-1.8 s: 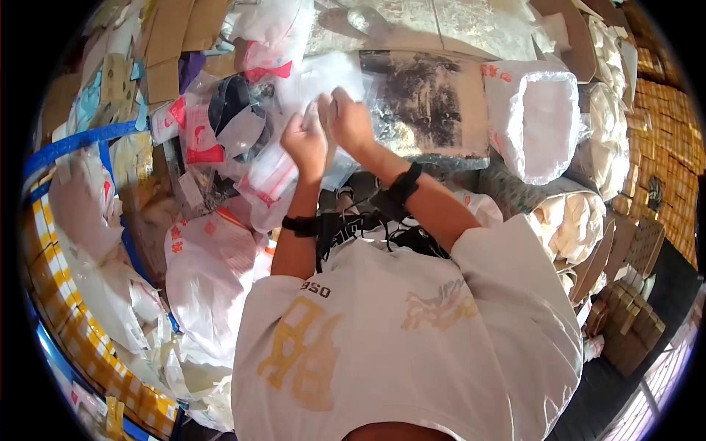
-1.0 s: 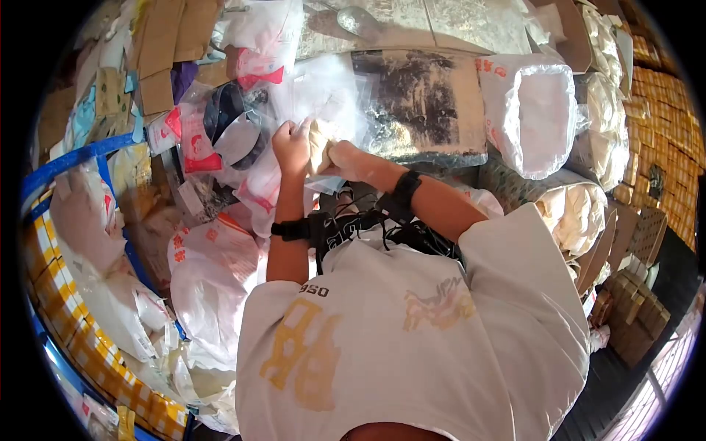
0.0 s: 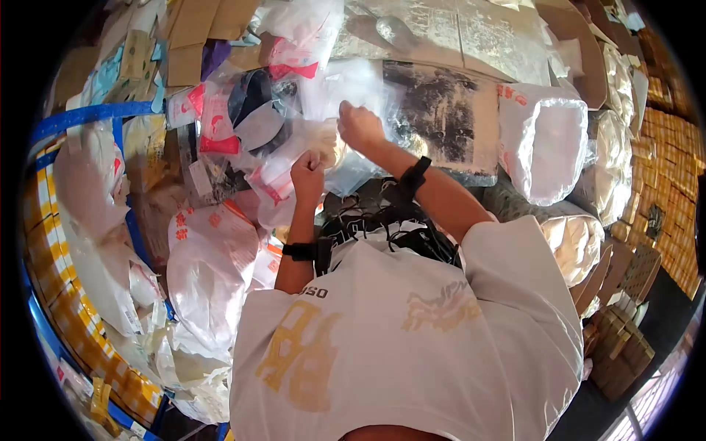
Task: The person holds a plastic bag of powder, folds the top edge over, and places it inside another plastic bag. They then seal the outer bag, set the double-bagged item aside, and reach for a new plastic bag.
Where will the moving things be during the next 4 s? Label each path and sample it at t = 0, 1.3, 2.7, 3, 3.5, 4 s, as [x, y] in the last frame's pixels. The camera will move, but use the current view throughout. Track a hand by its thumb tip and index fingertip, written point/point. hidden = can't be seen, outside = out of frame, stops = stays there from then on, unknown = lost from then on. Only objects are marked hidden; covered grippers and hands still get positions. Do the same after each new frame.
plastic bag of cream powder: [323, 143] [345, 130] [342, 126] [337, 132] [349, 127] [346, 124]
clear zip bag with red strip: [325, 140] [345, 129] [342, 124] [340, 129] [351, 127] [347, 121]
left hand: [317, 162]/[309, 168] [333, 141]/[335, 138] [350, 150]/[348, 131] [351, 153]/[355, 141] [347, 146]/[356, 128] [339, 145]/[336, 140]
right hand: [341, 122]/[347, 115] [372, 124]/[357, 116] [359, 130]/[362, 136] [359, 127]/[358, 134] [362, 137]/[367, 132] [373, 129]/[372, 126]

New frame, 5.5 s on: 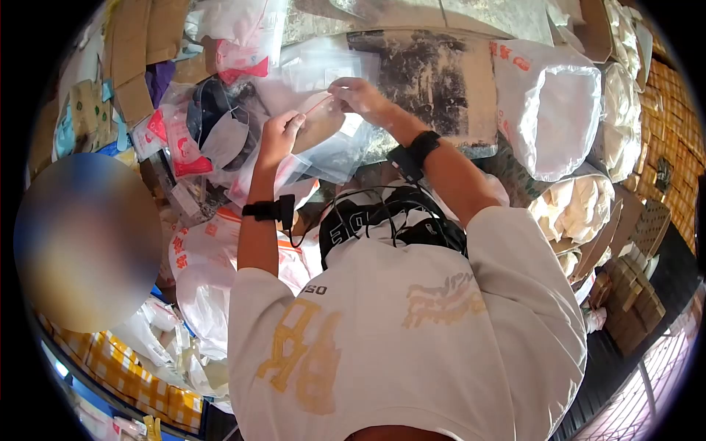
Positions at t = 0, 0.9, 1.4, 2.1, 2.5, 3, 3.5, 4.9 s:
left hand: [302, 116]/[300, 123] [318, 107]/[314, 111] [322, 105]/[316, 108] [323, 108]/[317, 110] [322, 109]/[318, 112] [316, 108]/[314, 110] [309, 115]/[305, 119] [288, 139]/[286, 138]
right hand: [331, 92]/[327, 93] [332, 99]/[327, 103] [332, 100]/[328, 103] [334, 99]/[330, 103] [334, 100]/[331, 105] [329, 98]/[326, 102] [324, 95]/[323, 100] [316, 100]/[317, 102]

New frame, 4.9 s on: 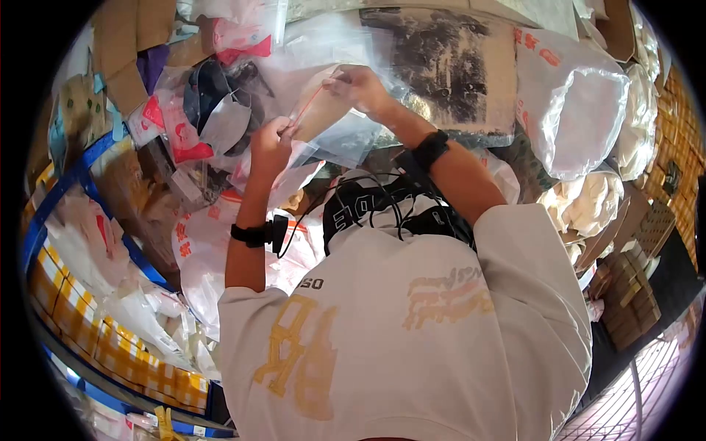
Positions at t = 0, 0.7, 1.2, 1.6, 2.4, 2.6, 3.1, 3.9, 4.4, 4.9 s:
plastic bag of cream powder: [321, 108] [266, 152] [208, 338] [333, 259] [565, 275] [566, 280] [574, 264] [671, 139] [685, 175] hidden
clear zip bag with red strip: [318, 106] [261, 151] [195, 337] [325, 252] [572, 273] [572, 278] [580, 262] [672, 139] [686, 175] hidden
left hand: [294, 126]/[292, 125] [241, 157]/[237, 155] [209, 278]/[166, 231] [365, 241]/[341, 180] [563, 287]/[565, 253] [584, 235]/[571, 227] [581, 217]/[580, 210] [486, 156]/[480, 149] [494, 158]/[490, 150] [395, 191]/[396, 184]
right hand: [326, 84]/[327, 86] [271, 107]/[277, 109] [164, 305]/[171, 293] [411, 289]/[378, 297] [552, 278]/[544, 241] [552, 276]/[554, 245] [567, 269]/[565, 246] [683, 147]/[677, 137] [676, 155]/[673, 143] [650, 268]/[652, 252]

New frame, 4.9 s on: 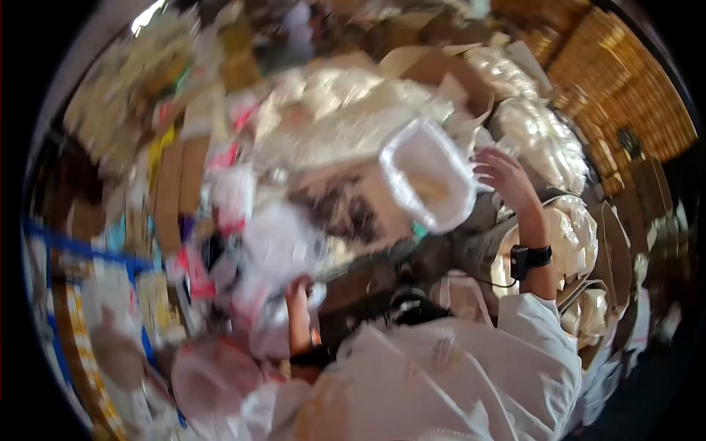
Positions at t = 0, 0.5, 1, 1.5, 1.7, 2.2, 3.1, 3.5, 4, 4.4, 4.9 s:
plastic bag of cream powder: [268, 117] [268, 117] [268, 117] [268, 117] [258, 120] [269, 139] [288, 227] [295, 222] stops
clear zip bag with red strip: hidden hidden hidden hidden hidden [254, 266] [241, 246] [257, 223] [281, 232] [285, 235] [286, 241]
left hand: [303, 279]/[306, 277] [263, 328]/[265, 324] [251, 300]/[254, 298] [254, 290]/[258, 291] [248, 284]/[253, 284] [252, 281]/[246, 279] [241, 257]/[244, 254] [262, 238]/[261, 230] [286, 241]/[285, 238] [281, 253]/[283, 248] [281, 258]/[284, 249]
right hand: [490, 156]/[477, 150] [334, 210]/[332, 205] [285, 122]/[288, 130] [267, 131]/[267, 124] [264, 123]/[262, 117] [270, 128]/[270, 126] [300, 230]/[302, 228] [261, 235]/[268, 236] [281, 234]/[286, 239] [281, 242]/[289, 245] [284, 252]/[285, 252]

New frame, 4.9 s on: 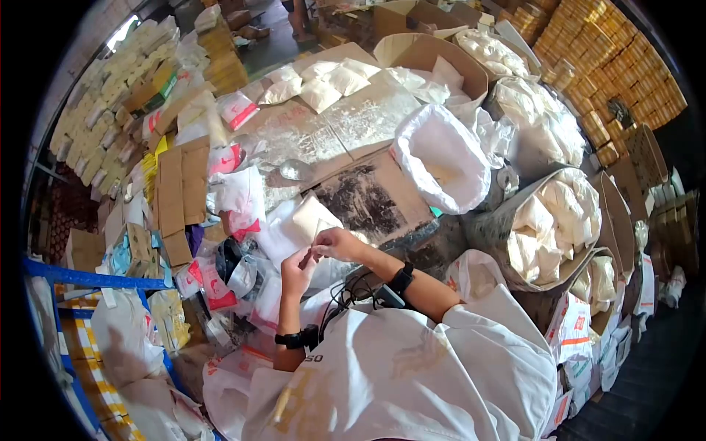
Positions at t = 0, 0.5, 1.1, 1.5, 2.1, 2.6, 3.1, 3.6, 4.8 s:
clear zip bag with red strip: [317, 238] [317, 241] [324, 238] [338, 235] [364, 227] [361, 227] [368, 227] [381, 220] [343, 203]
left hand: [314, 256]/[316, 246] [312, 260]/[315, 250] [312, 260]/[317, 252] [326, 252]/[330, 244] [333, 241]/[339, 235] [331, 241]/[337, 236] [343, 238]/[347, 235] [354, 235]/[356, 233] [333, 234]/[329, 232]
right hand: [316, 250]/[316, 249] [314, 254]/[314, 256] [316, 255]/[317, 256] [328, 248]/[330, 249] [344, 241]/[345, 242] [340, 241]/[342, 241] [353, 240]/[357, 243] [359, 232]/[362, 235] [332, 226]/[337, 229]

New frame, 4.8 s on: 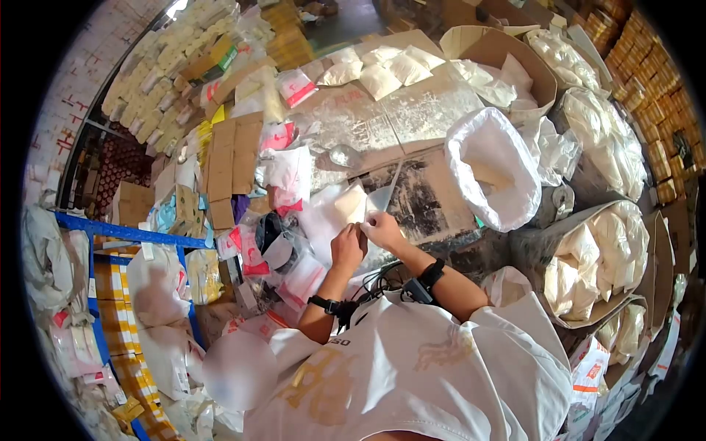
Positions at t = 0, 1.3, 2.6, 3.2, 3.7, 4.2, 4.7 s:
plastic bag of cream powder: [352, 205] [352, 205] [362, 209] [346, 242] [347, 246] [351, 247] [354, 253]
clear zip bag with red strip: [378, 202] [307, 257] [311, 237] [327, 218] [332, 216] [337, 223] [347, 232]
left hand: [363, 232]/[360, 229] [300, 256]/[294, 262] [300, 239]/[300, 238] [317, 221]/[327, 227] [328, 227]/[341, 221] [336, 232]/[341, 223] [344, 241]/[348, 233]
right hand: [364, 223]/[369, 227] [314, 251]/[318, 251] [352, 186]/[355, 184] [337, 209]/[335, 215] [341, 216]/[341, 220] [346, 216]/[344, 219] [351, 221]/[353, 226]

